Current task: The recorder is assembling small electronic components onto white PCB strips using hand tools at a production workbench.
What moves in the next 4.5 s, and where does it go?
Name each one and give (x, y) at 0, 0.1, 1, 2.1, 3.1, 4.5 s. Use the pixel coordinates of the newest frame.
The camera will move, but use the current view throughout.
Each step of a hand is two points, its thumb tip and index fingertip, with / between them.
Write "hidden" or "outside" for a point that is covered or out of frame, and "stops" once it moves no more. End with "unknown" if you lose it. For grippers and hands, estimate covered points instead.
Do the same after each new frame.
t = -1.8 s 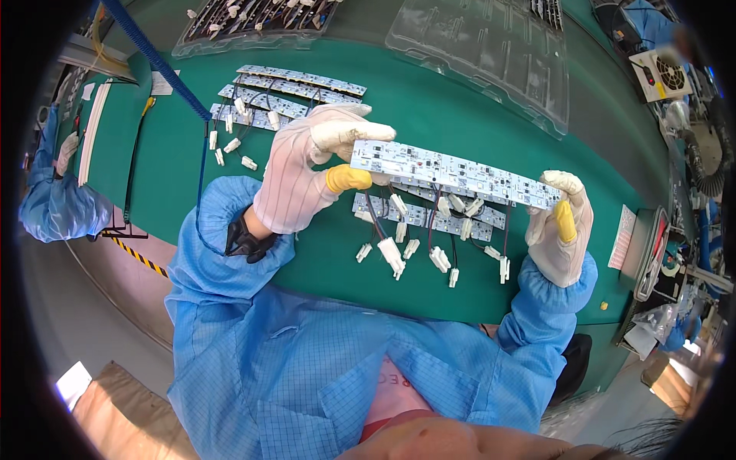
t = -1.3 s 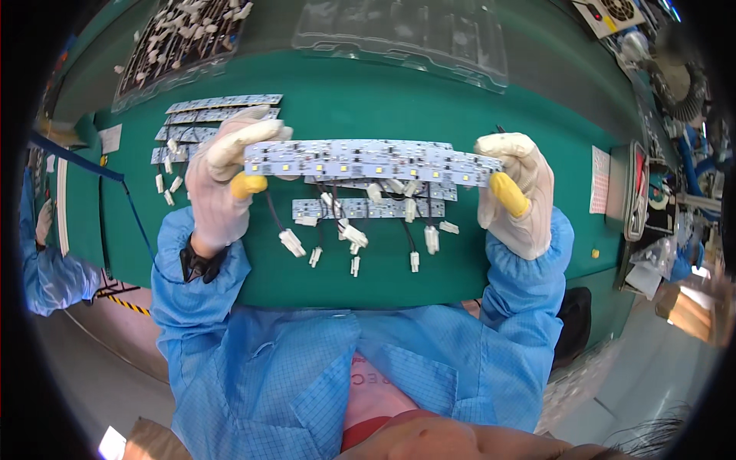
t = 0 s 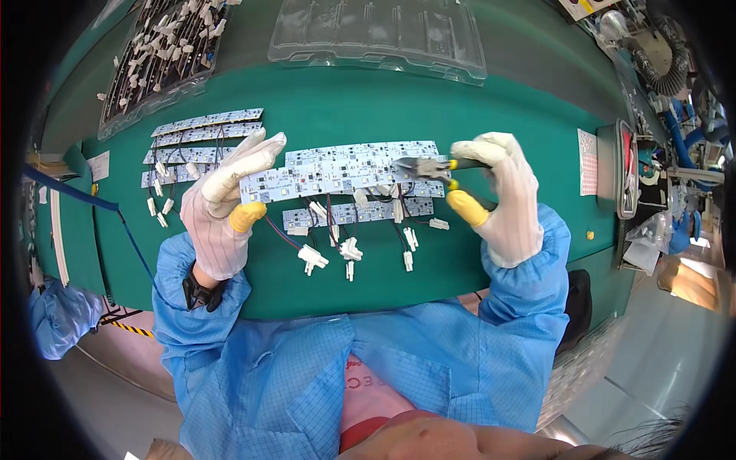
white PCB strip with wired connectors: (336, 178) (338, 180) (337, 180) (374, 160) (345, 160) (351, 156)
cutters with yellow and black handles: (435, 169) (428, 169) (428, 172) hidden (517, 144) (517, 144)
left hand: (267, 211)/(269, 153) (272, 216)/(271, 156) (268, 214)/(268, 156) (277, 205)/(274, 149) (239, 173)/(241, 127) (248, 150)/(248, 115)
right hand: (450, 193)/(465, 150) (437, 193)/(453, 145) (437, 198)/(451, 151) (476, 149)/(458, 124) (467, 175)/(450, 146) (469, 199)/(446, 146)

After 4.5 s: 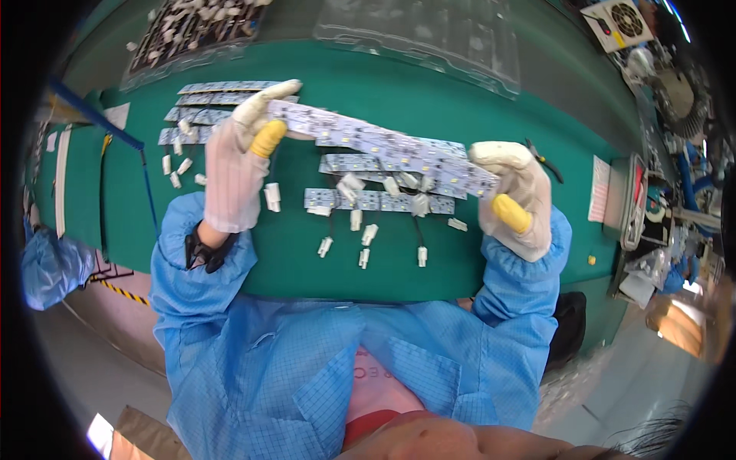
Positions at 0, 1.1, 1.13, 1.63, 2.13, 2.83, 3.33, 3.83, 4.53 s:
white PCB strip with wired connectors: (385, 144) (386, 138) (387, 136) (246, 79) stops
white PCB strip with wired connectors: (397, 163) (397, 163) (397, 163) (397, 163) (408, 164) (385, 147) (390, 149) (386, 156) (387, 180)
cutters with yellow and black handles: (541, 159) (541, 159) (541, 159) (541, 159) (541, 159) (541, 159) (541, 159) (541, 159) (407, 168)
left hand: (289, 118)/(289, 86) (271, 132)/(293, 105) (275, 127)/(298, 104) (179, 77)/(193, 60) (274, 193)/(338, 101) (301, 178)/(310, 111) (283, 162)/(299, 109) (289, 150)/(310, 122) (330, 194)/(342, 149)
right hand: (497, 200)/(480, 147) (498, 150)/(470, 148) (502, 153)/(472, 146) (456, 159)/(453, 131) (525, 159)/(515, 136) (516, 159)/(497, 136) (514, 175)/(491, 141) (506, 183)/(537, 127) (419, 191)/(435, 142)

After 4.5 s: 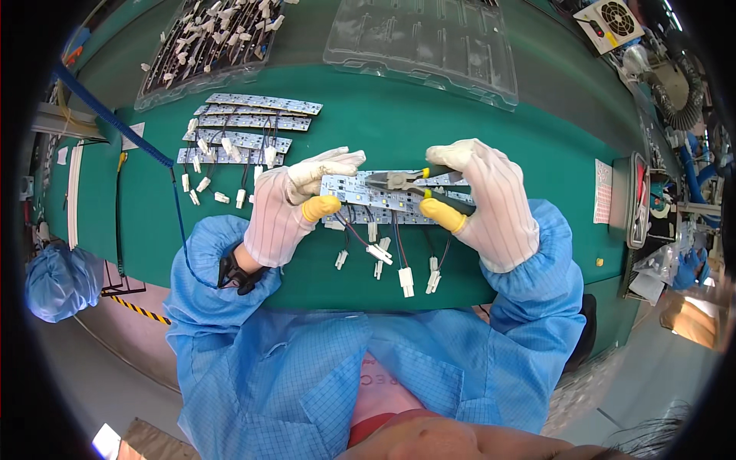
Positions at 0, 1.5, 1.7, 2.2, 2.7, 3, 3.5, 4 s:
white PCB strip with wired connectors: (397, 195) (385, 168) (386, 142) (389, 160) (401, 164) (404, 165) (396, 163) (389, 158)
cutters with yellow and black handles: (414, 183) hidden hidden hidden hidden (538, 169) stops
left hand: (345, 209)/(354, 168) (292, 179)/(317, 135) (301, 175)/(310, 126) (312, 189)/(317, 133) (295, 169)/(297, 118) (293, 154)/(297, 119) (297, 175)/(294, 122) (305, 169)/(310, 124)
right hand: (427, 205)/(439, 157) (519, 179)/(510, 150) (511, 152)/(492, 125) (510, 166)/(498, 145) (503, 189)/(494, 159) (505, 196)/(485, 166) (501, 179)/(490, 152) (507, 166)/(492, 150)

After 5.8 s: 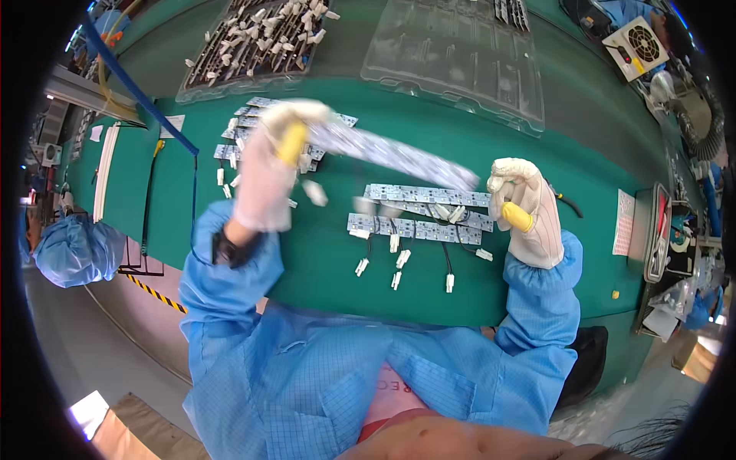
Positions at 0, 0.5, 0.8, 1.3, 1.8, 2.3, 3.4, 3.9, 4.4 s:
white PCB strip with wired connectors: (385, 151) (305, 99) (247, 138) stops
clear plastic tray: (457, 52) (457, 52) (457, 52) (498, 52) (516, 43) stops
bunch of wired PCB strips: (512, 14) (512, 14) (512, 14) (512, 14) (512, 14) outside (426, 143) (428, 157) (425, 157)
left hand: (290, 117)/(307, 100) (293, 107)/(306, 96) (229, 147)/(241, 129) (294, 191)/(301, 170) (370, 214)/(386, 195) (370, 207)/(385, 189) (366, 178)/(362, 130) (381, 209)/(395, 172) (368, 192)/(386, 178)
right hand: (516, 213)/(499, 167) (498, 199)/(486, 172) (535, 140)/(541, 113) (572, 108)/(578, 91) (533, 31)/(558, 22) (516, 13)/(532, 4) (458, 168)/(436, 134) (488, 151)/(472, 132) (472, 154)/(461, 135)

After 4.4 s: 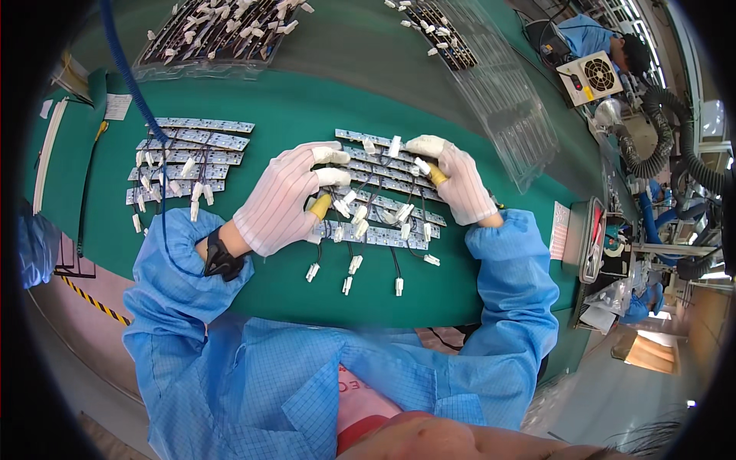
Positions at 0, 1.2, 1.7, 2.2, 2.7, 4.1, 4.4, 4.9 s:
clear plastic tray: (489, 83) (489, 83) (489, 83) (489, 83) (489, 83) (308, 1) outside outside
bunch of wired PCB strips: (388, 163) (383, 188) stops
bunch of wired PCB strips: (443, 34) (435, 26) (425, 56) (390, 148) stops
white PCB strip with wired connectors: hidden hidden (417, 23) (417, 23) (423, 28) (398, 119) stops
left hand: (323, 193)/(345, 180) (318, 222)/(333, 195) (307, 214)/(322, 189) (306, 217)/(324, 198) (310, 226)/(325, 207) (129, 27)/(159, 5) (156, 28)/(169, 12) (162, 45)/(172, 36)
right hand: (425, 164)/(417, 145) (447, 24)/(445, 17) (455, 63)/(431, 56) (456, 168)/(415, 115) (443, 40)/(440, 36) (519, 82)/(535, 53) (500, 128)/(512, 103) (501, 160)/(499, 139)

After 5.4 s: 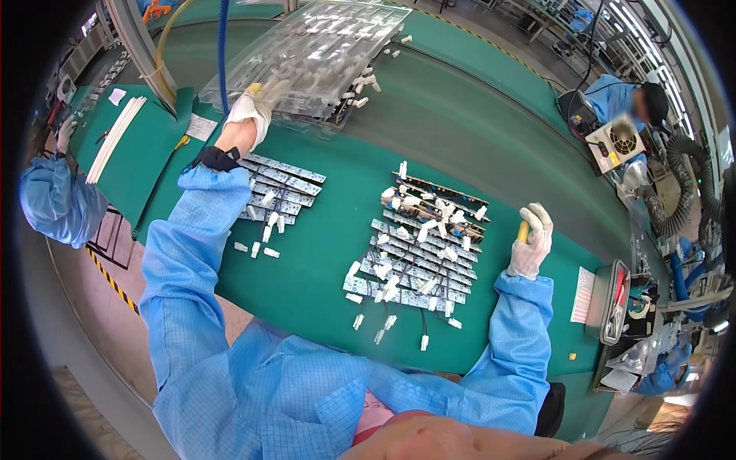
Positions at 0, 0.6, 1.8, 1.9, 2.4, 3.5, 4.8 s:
stack of white wired PCB strips: (276, 191) (276, 191) (276, 191) (276, 191) (250, 200) (298, 140) (389, 36)
left hand: (252, 87)/(260, 81) (251, 163)/(260, 139) (218, 250)/(272, 194) (219, 247)/(273, 195) (229, 234)/(277, 195) (286, 207)/(309, 138) (368, 22)/(375, 18)
right hand: (530, 231)/(526, 211) (529, 232)/(522, 212) (526, 231)/(520, 215) (526, 231)/(520, 215) (524, 227)/(520, 214) (521, 234)/(517, 219) (510, 230)/(509, 220)

